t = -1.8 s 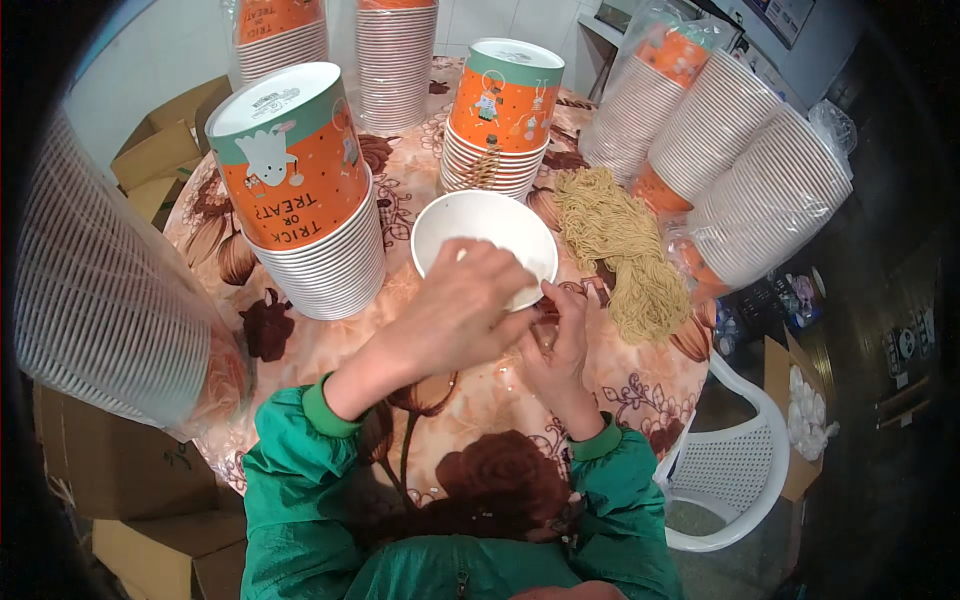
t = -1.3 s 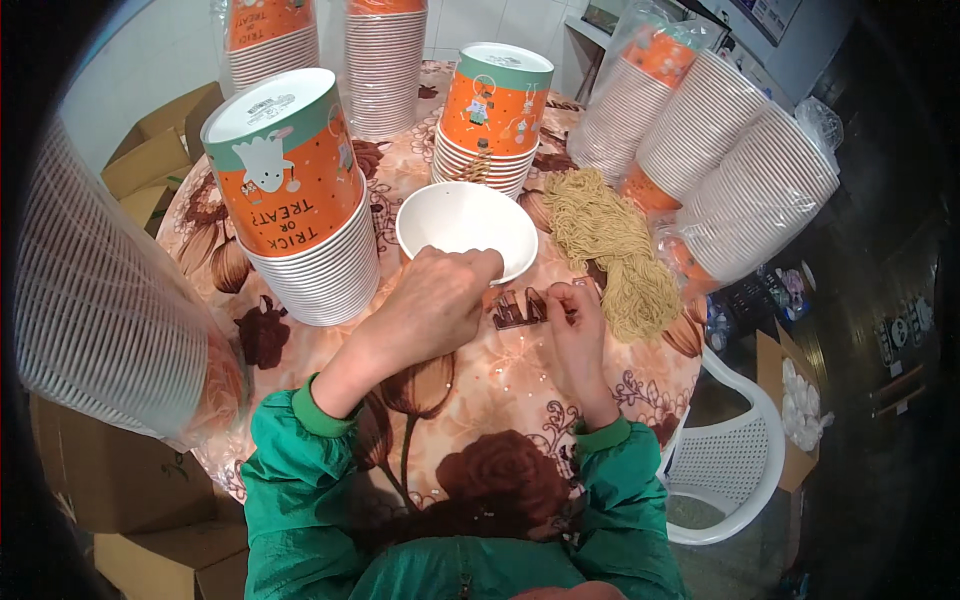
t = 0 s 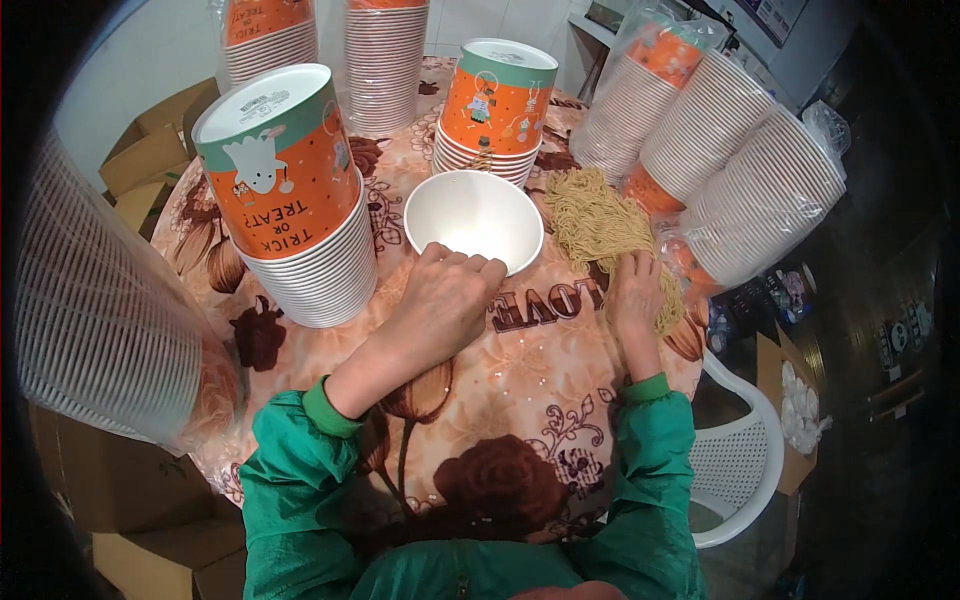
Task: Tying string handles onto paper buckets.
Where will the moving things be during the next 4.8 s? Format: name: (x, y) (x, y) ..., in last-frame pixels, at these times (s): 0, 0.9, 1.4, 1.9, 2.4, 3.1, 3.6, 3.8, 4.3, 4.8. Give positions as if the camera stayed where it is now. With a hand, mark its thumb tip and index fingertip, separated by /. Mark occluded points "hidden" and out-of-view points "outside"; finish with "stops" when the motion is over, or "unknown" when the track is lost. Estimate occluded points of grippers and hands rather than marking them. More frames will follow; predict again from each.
left hand: (474, 309)/(487, 284) (473, 306)/(485, 283) (473, 306)/(483, 282) (513, 304)/(522, 277) (531, 307)/(503, 287) (522, 318)/(511, 310) (491, 302)/(478, 300) (482, 291)/(471, 286) (476, 298)/(468, 287) (503, 337)/(490, 325)
right hand: (623, 281)/(628, 263) (618, 280)/(625, 267) (583, 314)/(591, 297) (510, 345)/(512, 339) (536, 308)/(528, 302) (578, 291)/(570, 291) (602, 288)/(596, 286) (604, 287)/(598, 283) (564, 300)/(563, 292) (510, 338)/(508, 310)

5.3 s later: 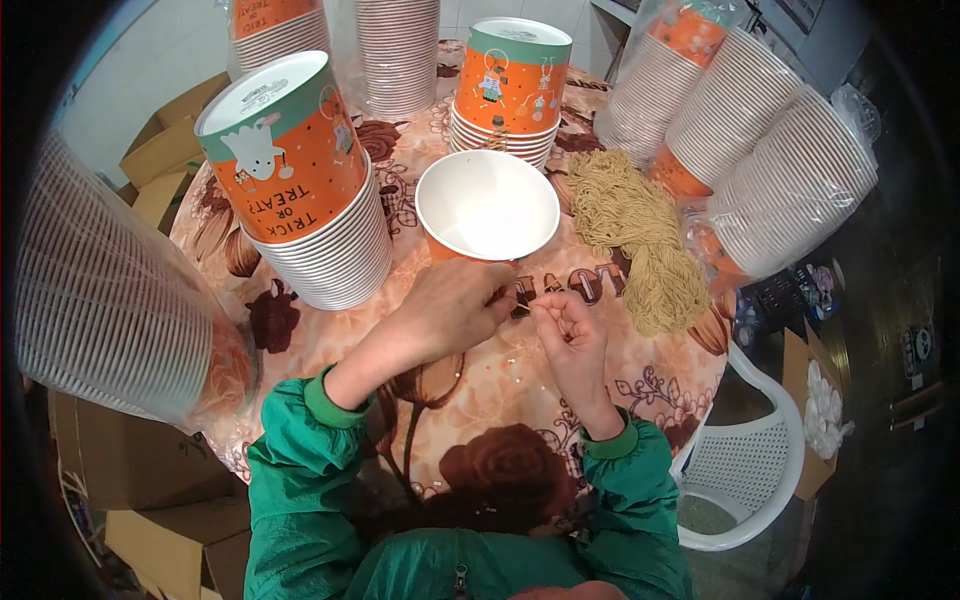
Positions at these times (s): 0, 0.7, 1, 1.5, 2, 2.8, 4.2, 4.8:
short piece of tan twine: (525, 306) (521, 304) (522, 302) (532, 299) (512, 292) (518, 266) (517, 268) (519, 276)
left hand: (507, 300)/(495, 298) (507, 293)/(493, 296) (509, 292)/(497, 292) (519, 309)/(510, 304) (500, 306)/(490, 303) (490, 260)/(500, 249) (502, 262)/(507, 266) (508, 244)/(503, 248)
right hand: (537, 312)/(536, 305) (530, 313)/(531, 305) (531, 308)/(533, 303) (535, 308)/(539, 304) (513, 306)/(516, 303) (521, 274)/(521, 274) (515, 269)/(514, 276) (530, 270)/(513, 276)

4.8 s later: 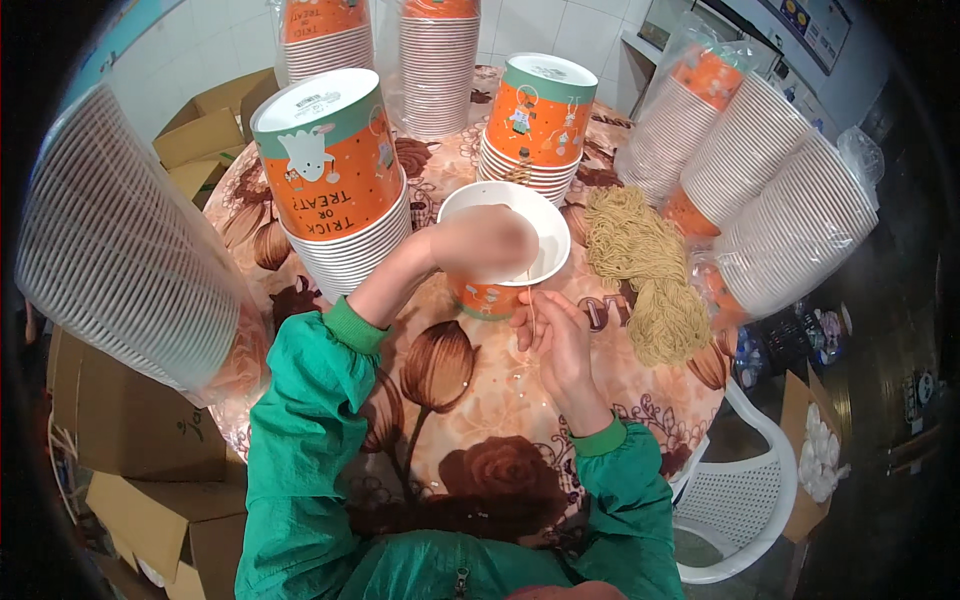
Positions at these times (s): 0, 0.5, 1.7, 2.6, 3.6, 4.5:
short piece of tan twine: (531, 297) (525, 315) (507, 316) (499, 303) (498, 290) (493, 289)
left hand: (524, 266)/(518, 270) (505, 294)/(500, 287) (475, 289)/(472, 277) (489, 294)/(490, 294) (487, 296)/(489, 297) (484, 301)/(479, 297)
right hand: (541, 292)/(526, 296) (524, 313)/(509, 302) (508, 321)/(498, 322) (520, 316)/(519, 318) (505, 303)/(507, 303) (499, 296)/(500, 289)

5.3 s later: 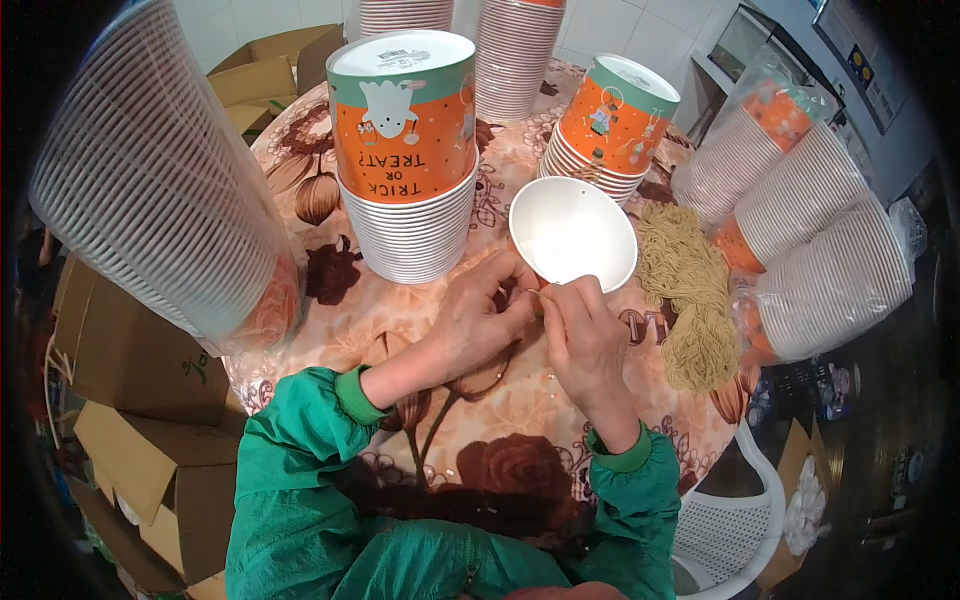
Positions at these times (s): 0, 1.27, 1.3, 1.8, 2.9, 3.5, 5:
short piece of tan twine: (542, 291) (555, 298) (555, 299) (562, 309) stops
left hand: (531, 296)/(526, 289) (537, 313)/(548, 270) (538, 314)/(548, 271) (550, 325)/(555, 309) (564, 324)/(560, 328) (553, 311)/(556, 316) (556, 307)/(554, 309)
right hand: (550, 303)/(552, 292) (560, 318)/(565, 310) (561, 319)/(566, 311) (571, 329)/(568, 329) (563, 342)/(559, 343) (555, 342)/(563, 334) (570, 342)/(564, 339)

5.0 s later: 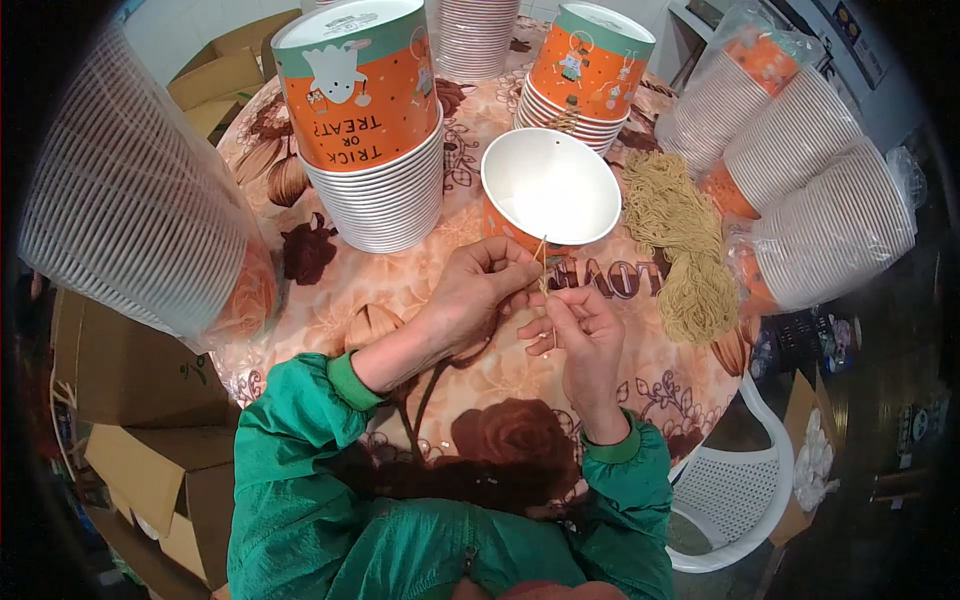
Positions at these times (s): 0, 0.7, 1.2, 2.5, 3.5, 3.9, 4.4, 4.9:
short piece of tan twine: (543, 270) (539, 271) (535, 272) (529, 275) (536, 277) (517, 293) stops
left hand: (537, 262)/(535, 265) (532, 262)/(530, 265) (530, 261)/(528, 264) (522, 251)/(526, 257) (530, 292)/(533, 293) (535, 263)/(537, 264) (531, 242)/(532, 248) (509, 310)/(520, 292)
right hand: (556, 298)/(549, 296) (544, 305)/(542, 303) (537, 307)/(536, 306) (514, 325)/(504, 313) (517, 326)/(501, 324) (504, 346)/(500, 339) (502, 357)/(501, 349) (484, 376)/(482, 369)

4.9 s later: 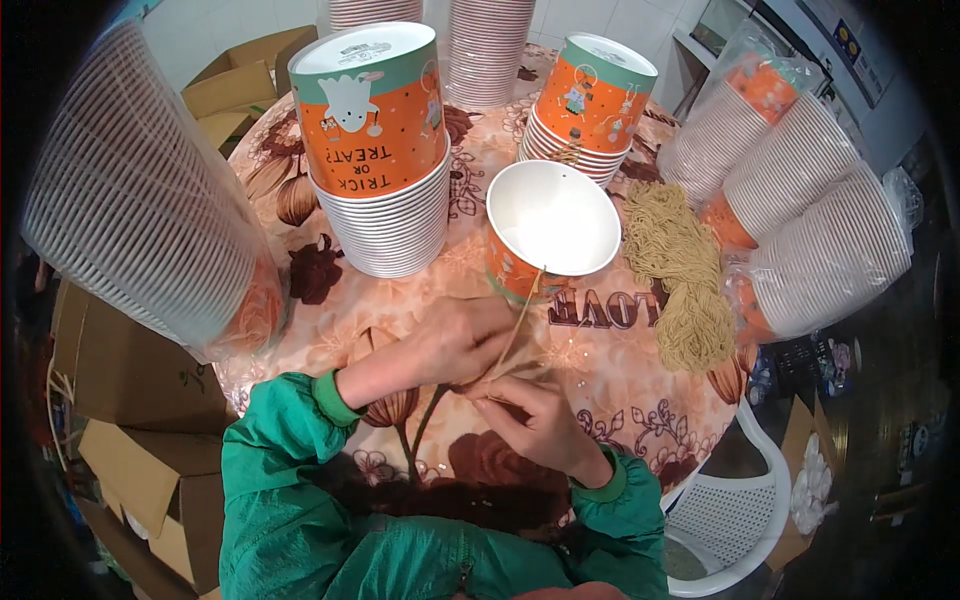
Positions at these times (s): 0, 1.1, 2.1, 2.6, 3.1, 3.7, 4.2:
open orange paper bucket with white interior: (550, 226) (550, 282) (566, 250) (546, 236) (546, 236) (538, 236) (538, 236)
short piece of tan twine: (518, 322) (566, 269) (601, 242) (581, 244) (578, 248) (588, 240) (590, 244)
left hand: (509, 339)/(520, 322) (518, 265)/(487, 262) (529, 315)/(512, 282) (513, 291)/(510, 266) (530, 300)/(532, 283) (585, 386)/(584, 325) (547, 349)/(535, 345)
right hand: (483, 403)/(480, 396) (631, 313)/(620, 303) (637, 319)/(618, 311) (612, 318)/(595, 311) (609, 318)/(591, 313) (628, 322)/(608, 322) (635, 322)/(622, 317)

